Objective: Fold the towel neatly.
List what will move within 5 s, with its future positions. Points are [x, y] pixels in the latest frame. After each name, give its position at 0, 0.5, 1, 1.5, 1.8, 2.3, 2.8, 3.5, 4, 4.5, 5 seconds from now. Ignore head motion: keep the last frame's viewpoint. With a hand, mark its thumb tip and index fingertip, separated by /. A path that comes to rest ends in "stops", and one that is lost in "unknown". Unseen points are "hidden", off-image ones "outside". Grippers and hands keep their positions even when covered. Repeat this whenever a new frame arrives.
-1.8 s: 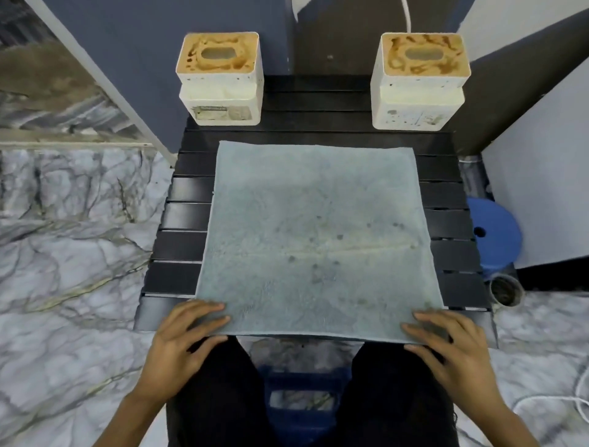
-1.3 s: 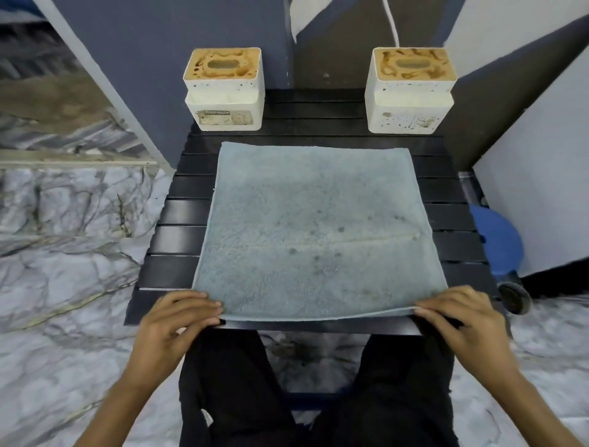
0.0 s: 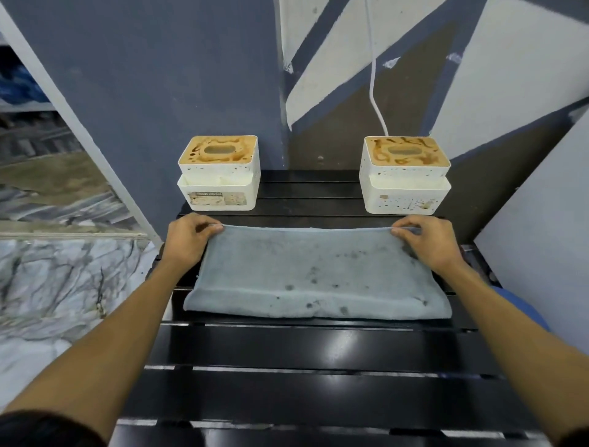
light blue towel: [316, 273] [309, 273] [320, 270] [294, 276] [271, 325] [286, 358] [300, 312] [312, 299] [314, 297] [320, 291] [304, 356]
left hand: [220, 224]/[220, 225] [219, 230]/[220, 231] [216, 230]/[221, 228] [172, 271]/[187, 274] [143, 385]/[148, 370] outside/[161, 425] [270, 255]/[272, 249] [294, 234]/[297, 231] [275, 265]/[279, 253] [247, 325]/[258, 315] [228, 429]/[235, 416]
right hand: [394, 229]/[394, 229] [378, 228]/[382, 217] [196, 318]/[205, 296] [192, 351]/[193, 340] outside outside [362, 291]/[361, 289] [371, 266]/[373, 261] [363, 296]/[369, 276] [340, 377]/[340, 357] [383, 446]/[372, 436]

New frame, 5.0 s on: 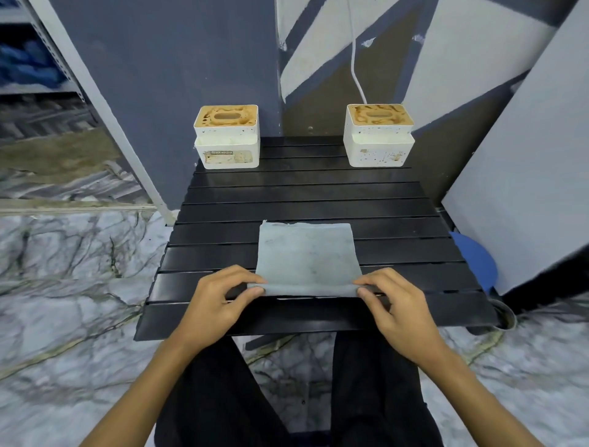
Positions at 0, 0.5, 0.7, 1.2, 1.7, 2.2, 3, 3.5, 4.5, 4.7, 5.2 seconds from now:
light blue towel: [306, 261] [308, 248] [307, 247] [307, 247] [314, 243] [310, 264] [318, 274] [325, 258] [375, 276] [398, 280] [393, 280]
left hand: [262, 285]/[264, 283] [269, 224]/[272, 223] [268, 224]/[270, 223] [269, 223]/[270, 221] [265, 230]/[272, 224] [257, 291]/[278, 283] [288, 294]/[294, 289] [316, 236]/[319, 223] [361, 259]/[361, 239] [388, 264]/[388, 247] [379, 270]/[377, 248]
right hand: [362, 291]/[355, 286] [346, 224]/[342, 225] [342, 223]/[340, 223] [341, 224]/[341, 222] [259, 277]/[265, 256] [300, 299]/[297, 292] [329, 308]/[330, 297] [347, 240]/[347, 236] [396, 273]/[410, 290] [420, 283]/[434, 276] [415, 280]/[417, 261]

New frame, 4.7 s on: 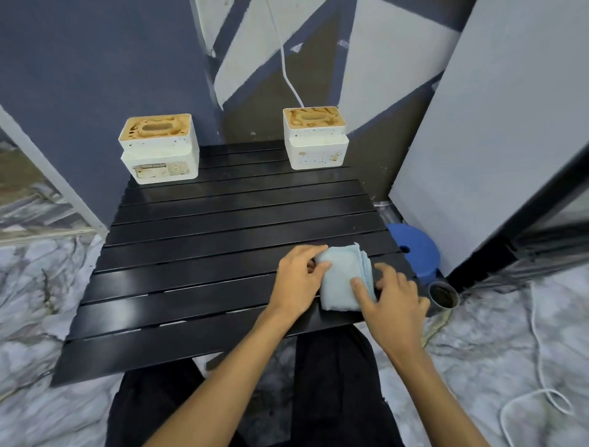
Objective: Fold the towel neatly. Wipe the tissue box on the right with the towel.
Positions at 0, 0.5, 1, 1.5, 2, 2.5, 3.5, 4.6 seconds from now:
light blue towel: [344, 277] [339, 277] [341, 275] [341, 275] [341, 275] [341, 275] [341, 275] [326, 264]
white tissue box with wooden lid: [316, 137] [316, 137] [316, 137] [317, 134] [316, 137] [299, 147] [250, 220] [253, 249]
left hand: [327, 263]/[327, 246] [319, 270]/[316, 249] [308, 217]/[292, 188] [305, 150]/[290, 124] [304, 149]/[295, 124] [283, 161]/[276, 134] [225, 250]/[212, 216] [221, 289]/[205, 252]
right hand: [358, 278]/[372, 269] [353, 276]/[354, 257] [329, 212]/[343, 185] [330, 148]/[346, 123] [333, 145]/[341, 123] [317, 157]/[326, 132] [274, 247]/[283, 209] [309, 271]/[317, 242]

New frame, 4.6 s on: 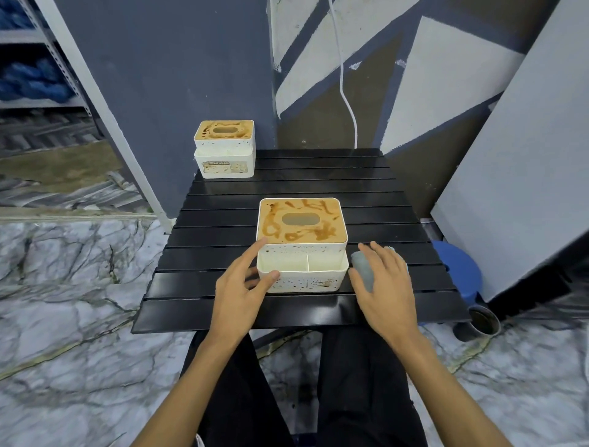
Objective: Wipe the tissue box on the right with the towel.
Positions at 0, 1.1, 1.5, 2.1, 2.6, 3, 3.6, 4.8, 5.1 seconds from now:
light blue towel: [365, 267] [331, 228] [329, 225] [330, 226] [331, 229] [330, 214] [328, 222] [332, 206] [330, 205]
left hand: [275, 272]/[265, 238] [317, 246]/[308, 219] [319, 246]/[303, 223] [320, 248]/[304, 225] [324, 244]/[304, 223] [323, 246]/[303, 225] [303, 223]/[295, 215] [308, 225]/[295, 224] [307, 225]/[297, 225]
right hand: [353, 267]/[363, 243] [332, 242]/[328, 217] [325, 228]/[325, 212] [328, 230]/[323, 213] [329, 235]/[325, 215] [328, 221]/[326, 203] [326, 229]/[325, 207] [326, 210]/[328, 192] [329, 209]/[328, 191]

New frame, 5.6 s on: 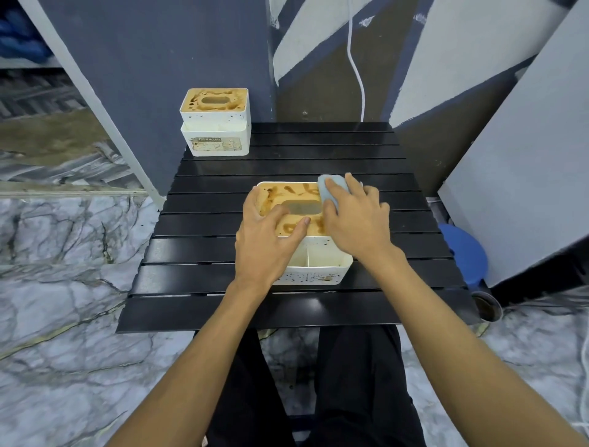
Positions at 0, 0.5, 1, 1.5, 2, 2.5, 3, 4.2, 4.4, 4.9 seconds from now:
light blue towel: [332, 189] [332, 189] [339, 204] [333, 201] [328, 207] [322, 217] [318, 212] [320, 218] [316, 209] [319, 205]
white tissue box with wooden lid: [302, 231] [303, 232] [300, 242] [298, 244] [300, 243] [292, 235] [292, 234] [290, 231] [291, 230] [295, 232]
left hand: [307, 219]/[295, 216] [304, 218]/[294, 217] [293, 214]/[281, 190] [294, 216]/[287, 197] [299, 210]/[303, 192] [291, 219]/[256, 186] [287, 215]/[267, 188] [284, 214]/[256, 190] [284, 213]/[256, 187] [288, 215]/[264, 187]
right hand: [330, 199]/[330, 178] [330, 199]/[330, 178] [327, 218]/[339, 192] [331, 215]/[330, 189] [330, 218]/[319, 193] [315, 230]/[316, 202] [314, 228]/[312, 200] [317, 235]/[313, 204] [311, 224]/[309, 196] [314, 222]/[314, 194]

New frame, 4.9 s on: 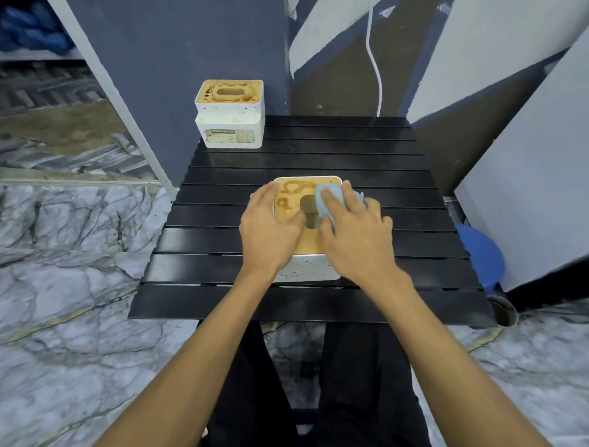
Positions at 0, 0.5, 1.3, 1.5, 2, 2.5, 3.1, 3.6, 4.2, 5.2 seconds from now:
light blue towel: [332, 200] [334, 207] [333, 196] [335, 214] [335, 207] [337, 202] [335, 182] [339, 190] [347, 213] [328, 205]
white tissue box with wooden lid: [306, 227] [307, 228] [308, 227] [308, 227] [309, 227] [311, 229] [313, 229] [314, 232] [304, 240] [300, 244]
left hand: [300, 209]/[277, 180] [301, 211]/[278, 181] [304, 213]/[280, 182] [304, 213]/[281, 183] [307, 216]/[283, 183] [309, 218]/[284, 185] [310, 218]/[285, 184] [312, 218]/[289, 183] [298, 213]/[268, 188] [306, 219]/[301, 198]
right hand: [326, 216]/[327, 188] [327, 225]/[334, 191] [324, 209]/[330, 182] [326, 231]/[333, 199] [329, 224]/[333, 195] [331, 218]/[337, 190] [332, 194]/[336, 171] [336, 204]/[339, 178] [336, 231]/[348, 202] [328, 218]/[328, 191]

